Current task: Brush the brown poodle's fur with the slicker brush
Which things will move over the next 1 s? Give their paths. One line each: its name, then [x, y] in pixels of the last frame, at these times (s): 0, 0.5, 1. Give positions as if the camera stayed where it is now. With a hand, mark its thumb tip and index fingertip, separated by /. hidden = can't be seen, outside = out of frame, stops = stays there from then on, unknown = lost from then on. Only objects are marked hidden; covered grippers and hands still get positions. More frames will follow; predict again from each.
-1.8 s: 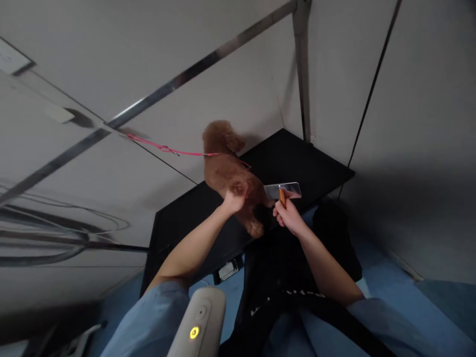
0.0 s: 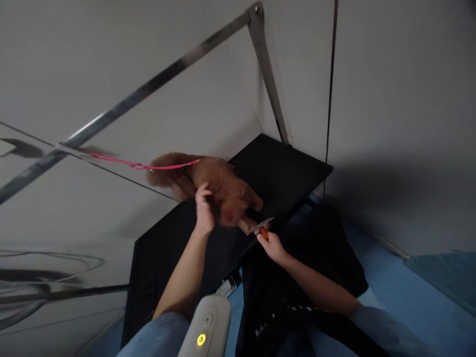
slicker brush with orange handle: [263, 228] [271, 222] [255, 200]
right hand: [257, 235]/[259, 241] [273, 230]/[271, 235] [246, 202]/[245, 204]

